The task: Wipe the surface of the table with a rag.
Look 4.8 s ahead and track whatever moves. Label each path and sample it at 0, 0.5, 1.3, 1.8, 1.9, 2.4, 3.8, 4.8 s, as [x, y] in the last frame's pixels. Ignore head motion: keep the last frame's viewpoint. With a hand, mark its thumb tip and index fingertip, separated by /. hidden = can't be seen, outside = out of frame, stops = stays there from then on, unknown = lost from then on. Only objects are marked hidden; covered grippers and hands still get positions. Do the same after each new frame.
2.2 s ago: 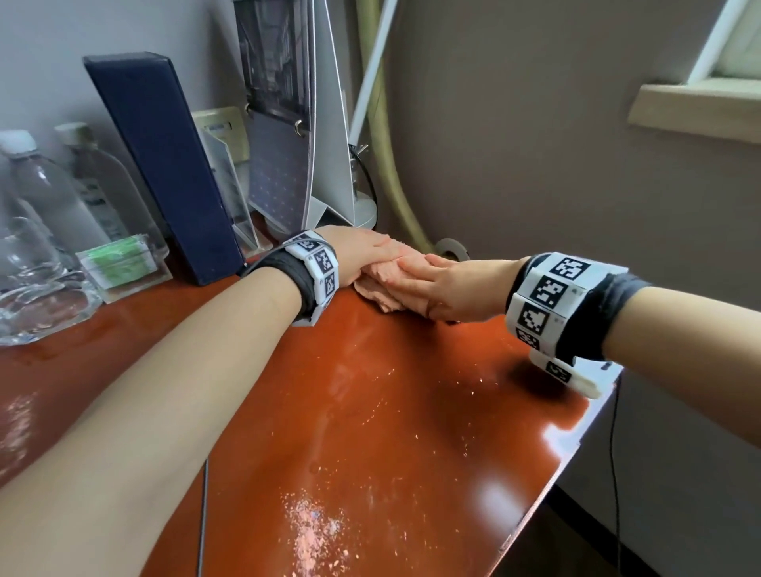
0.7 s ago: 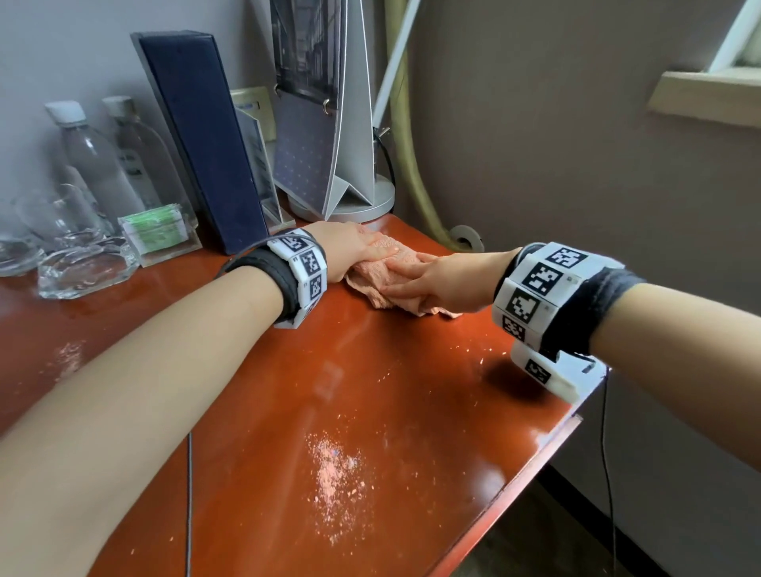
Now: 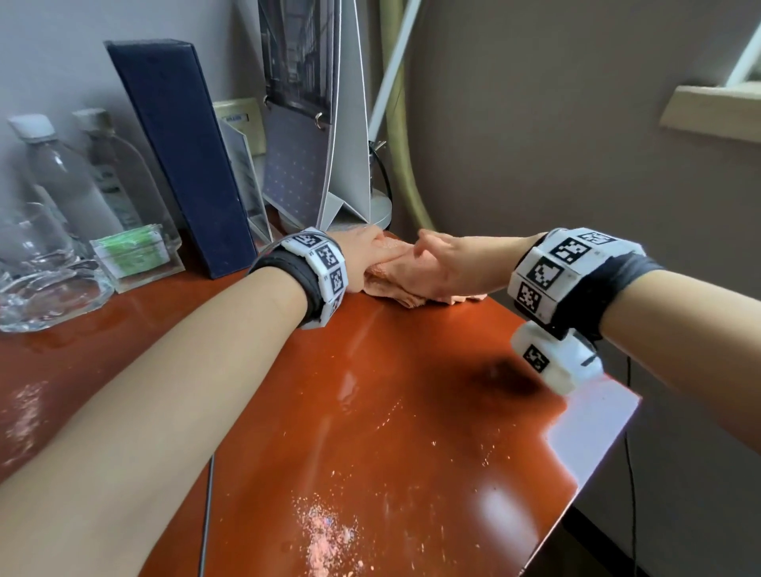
peach-pink rag: [396, 274] [400, 278] [363, 328] [338, 309] [328, 299] [316, 273] [317, 316] [364, 300]
left hand: [362, 275]/[407, 245] [354, 286]/[404, 251] [291, 341]/[369, 299] [264, 315]/[339, 280] [255, 305]/[330, 272] [259, 289]/[312, 247] [262, 333]/[319, 290] [304, 308]/[351, 273]
right hand: [440, 290]/[419, 270] [456, 291]/[414, 255] [436, 335]/[375, 302] [401, 309]/[347, 280] [388, 298]/[336, 271] [374, 261]/[319, 244] [395, 303]/[328, 288] [439, 289]/[371, 278]

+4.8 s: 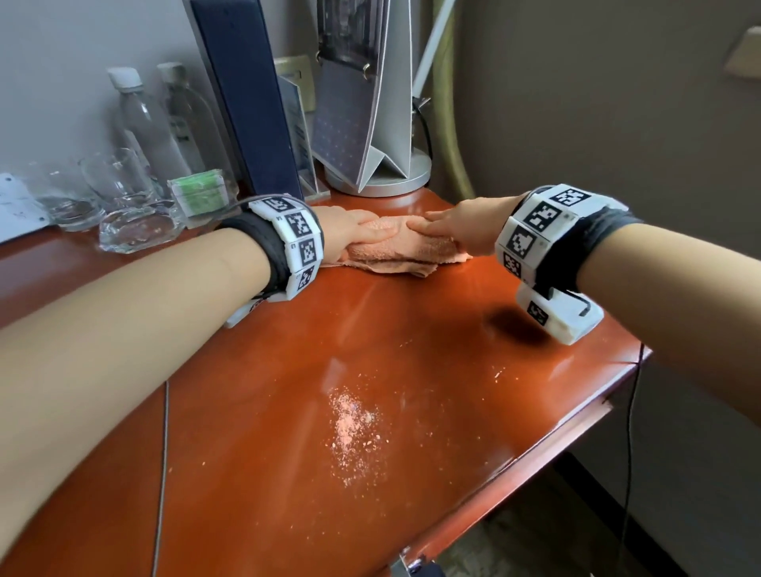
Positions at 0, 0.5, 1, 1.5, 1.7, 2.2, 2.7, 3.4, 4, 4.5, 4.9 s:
peach-pink rag: [397, 245] [427, 225] [430, 225] [439, 245] [442, 254] [452, 273] [445, 276] [466, 255] [487, 279] [507, 302] [519, 314]
left hand: [342, 249]/[387, 220] [378, 231]/[422, 204] [384, 235]/[427, 207] [389, 260]/[438, 230] [390, 268]/[440, 239] [390, 288]/[447, 256] [391, 288]/[446, 258] [413, 263]/[465, 236] [436, 289]/[488, 265] [449, 314]/[510, 287] [458, 316]/[498, 289]
right hand: [469, 238]/[405, 226] [496, 224]/[440, 205] [503, 228]/[439, 210] [517, 251]/[459, 228] [521, 263]/[465, 233] [537, 285]/[467, 250] [536, 277]/[465, 248] [548, 253]/[481, 229] [575, 285]/[505, 254] [602, 313]/[525, 275] [628, 323]/[533, 285]

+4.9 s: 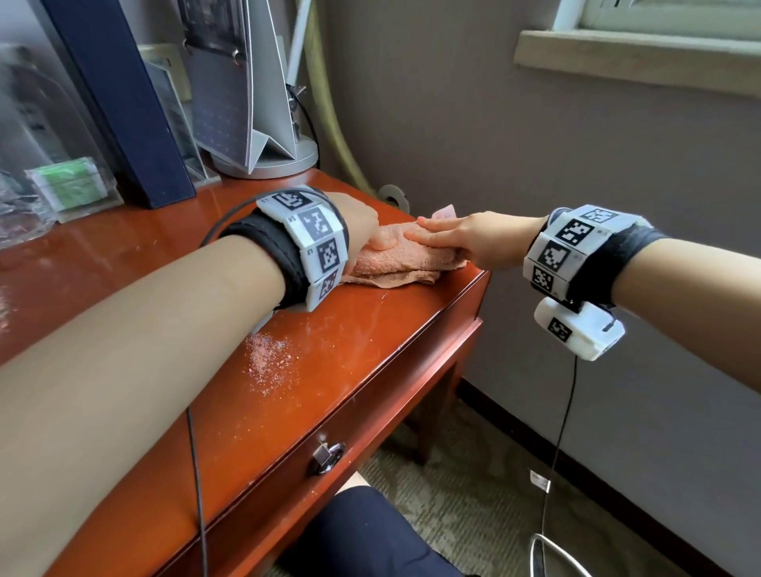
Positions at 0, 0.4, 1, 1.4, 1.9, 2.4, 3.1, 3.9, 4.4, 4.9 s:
peach-pink rag: [397, 253] [403, 247] [417, 242] [431, 255] [428, 267] [413, 273] [387, 235] [387, 236] [399, 251] [401, 267]
left hand: [349, 261]/[380, 238] [358, 256]/[400, 231] [372, 247]/[414, 228] [390, 263]/[429, 237] [388, 277]/[434, 251] [368, 279]/[420, 257] [339, 234]/[385, 219] [344, 246]/[386, 221] [354, 264]/[398, 235] [348, 265]/[401, 249]
right hand: [472, 246]/[404, 228] [482, 231]/[408, 219] [489, 237]/[427, 215] [502, 257]/[445, 229] [497, 274]/[444, 241] [476, 281]/[428, 245] [442, 237]/[398, 214] [446, 233]/[402, 210] [475, 252]/[415, 223] [471, 277]/[421, 240]

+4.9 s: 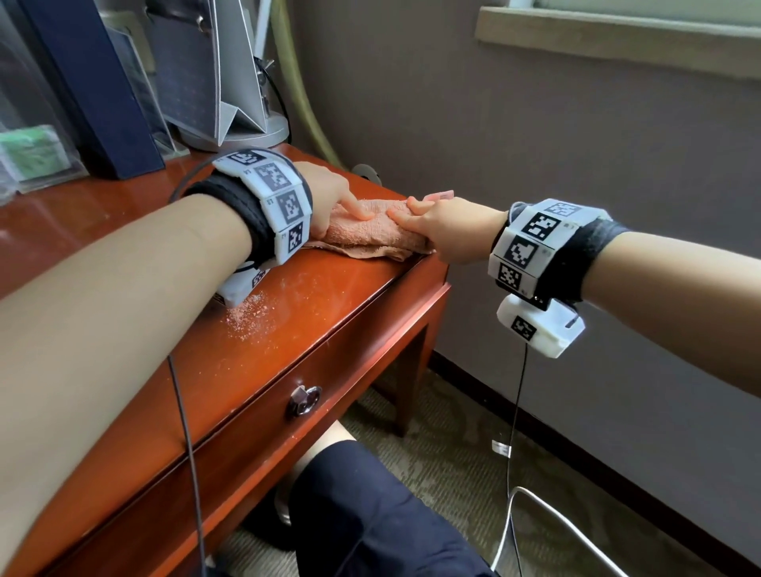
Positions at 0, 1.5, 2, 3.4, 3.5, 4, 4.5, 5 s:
peach-pink rag: [371, 228] [313, 257] [300, 266] [263, 290] [258, 292] [246, 299] [231, 309] [209, 320]
left hand: [319, 227]/[370, 213] [242, 233]/[320, 237] [225, 242]/[307, 244] [172, 267]/[264, 267] [167, 269]/[259, 268] [146, 282]/[248, 275] [126, 291]/[235, 284] [100, 308]/[214, 297]
right hand: [435, 235]/[388, 202] [367, 266]/[331, 229] [354, 279]/[323, 238] [302, 305]/[285, 257] [303, 307]/[282, 258] [295, 323]/[274, 266] [284, 341]/[262, 274] [260, 351]/[244, 287]

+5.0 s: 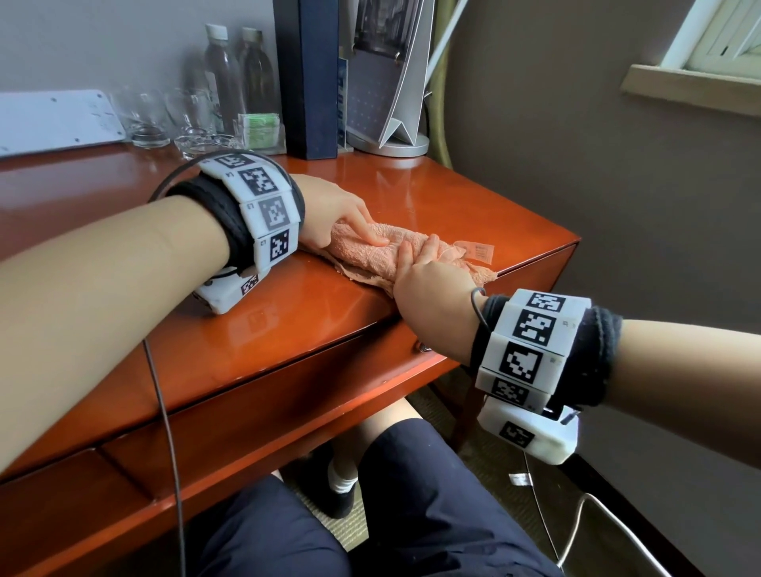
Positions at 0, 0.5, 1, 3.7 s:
peach-pink rag: [385, 252] [371, 255] [359, 258] [255, 300]
left hand: [323, 224]/[388, 239] [306, 227]/[372, 241] [288, 230]/[357, 246] [134, 279]/[235, 279]
right hand: [420, 281]/[414, 235] [398, 280]/[397, 238] [381, 283]/[383, 241] [267, 339]/[260, 282]

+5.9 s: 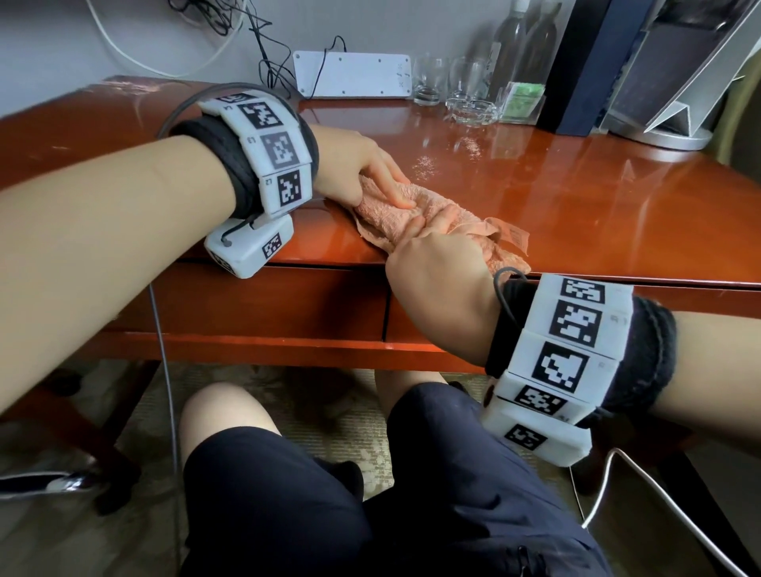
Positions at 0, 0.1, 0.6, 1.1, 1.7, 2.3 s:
peach-pink rag: [426, 222] [419, 223] [395, 223] [376, 221] [350, 219] [326, 216]
left hand: [355, 189]/[419, 203] [358, 192]/[408, 202] [351, 197]/[382, 206] [329, 201]/[365, 202] [301, 202]/[338, 197] [276, 199]/[313, 194]

